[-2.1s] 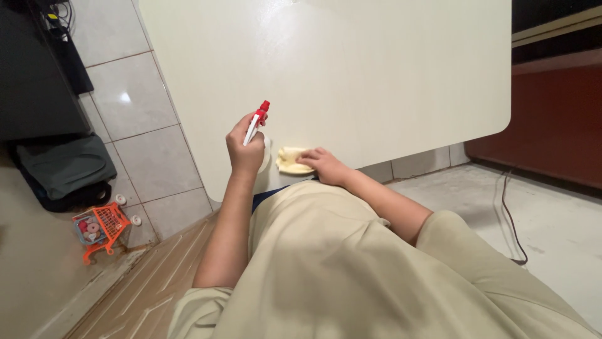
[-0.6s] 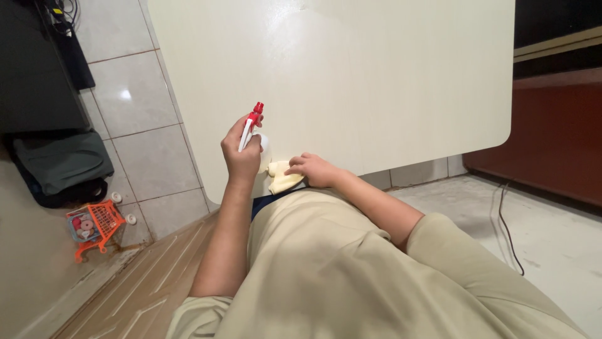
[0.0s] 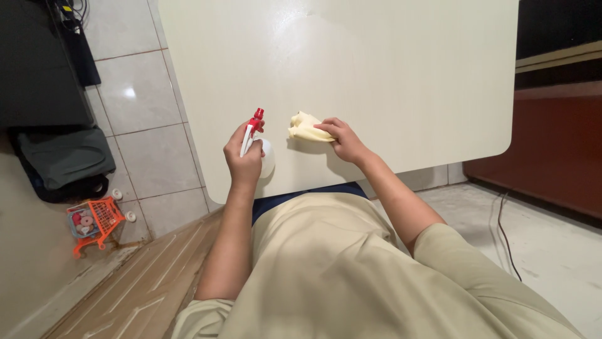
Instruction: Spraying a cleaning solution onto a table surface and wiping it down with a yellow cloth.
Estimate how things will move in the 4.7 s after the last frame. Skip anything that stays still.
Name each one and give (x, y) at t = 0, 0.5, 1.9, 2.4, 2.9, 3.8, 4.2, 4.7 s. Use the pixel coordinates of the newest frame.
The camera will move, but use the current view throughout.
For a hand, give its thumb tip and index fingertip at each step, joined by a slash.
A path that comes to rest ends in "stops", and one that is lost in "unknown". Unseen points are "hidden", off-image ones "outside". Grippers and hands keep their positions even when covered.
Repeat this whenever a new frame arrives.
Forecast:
white spray bottle with red nozzle: (258, 145) (259, 144) (256, 156) (253, 147) (246, 145) (251, 138) (250, 136) (248, 140)
yellow cloth: (309, 129) (308, 127) (324, 74) (273, 116) (266, 186) (265, 109) (258, 182) (282, 142)
left hand: (256, 144)/(259, 120) (256, 142)/(257, 119) (257, 161)/(262, 153) (250, 148)/(253, 122) (245, 145)/(243, 117) (250, 138)/(246, 110) (249, 135)/(245, 106) (245, 140)/(241, 111)
right hand: (329, 140)/(314, 129) (327, 140)/(314, 128) (333, 101)/(331, 73) (288, 135)/(274, 118) (290, 179)/(268, 176) (277, 130)/(267, 114) (275, 183)/(259, 178) (300, 150)/(285, 140)

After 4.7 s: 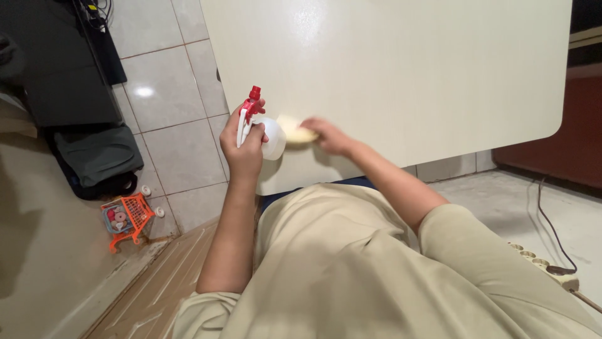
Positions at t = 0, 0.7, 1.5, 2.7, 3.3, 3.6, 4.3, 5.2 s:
yellow cloth: (296, 132) (272, 83) (283, 172) (290, 166) (336, 99) (338, 65) (295, 157) (376, 47)
left hand: (260, 127)/(255, 99) (261, 124)/(257, 96) (257, 126)/(251, 97) (261, 127)/(257, 98) (264, 130)/(260, 100) (265, 129)/(261, 99) (266, 128)/(268, 102) (270, 133)/(280, 121)
right hand: (315, 139)/(300, 130) (293, 101)/(283, 81) (302, 170)/(285, 162) (308, 170)/(291, 160) (354, 106)/(346, 87) (351, 82)/(348, 60) (312, 161)/(294, 153) (379, 80)/(380, 49)

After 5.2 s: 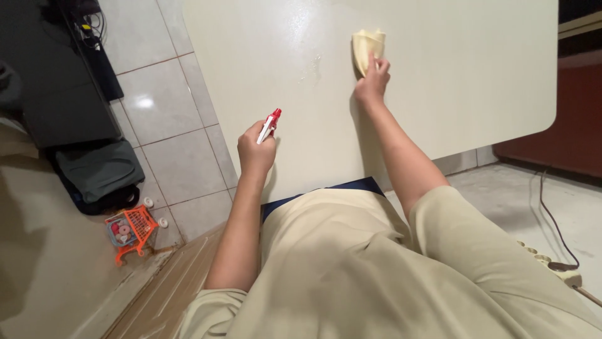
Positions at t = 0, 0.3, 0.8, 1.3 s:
yellow cloth: (368, 50) (326, 52) (282, 141) (292, 157)
right hand: (372, 82)/(372, 52) (330, 77)/(326, 51) (297, 155)/(284, 145) (308, 160)/(291, 152)

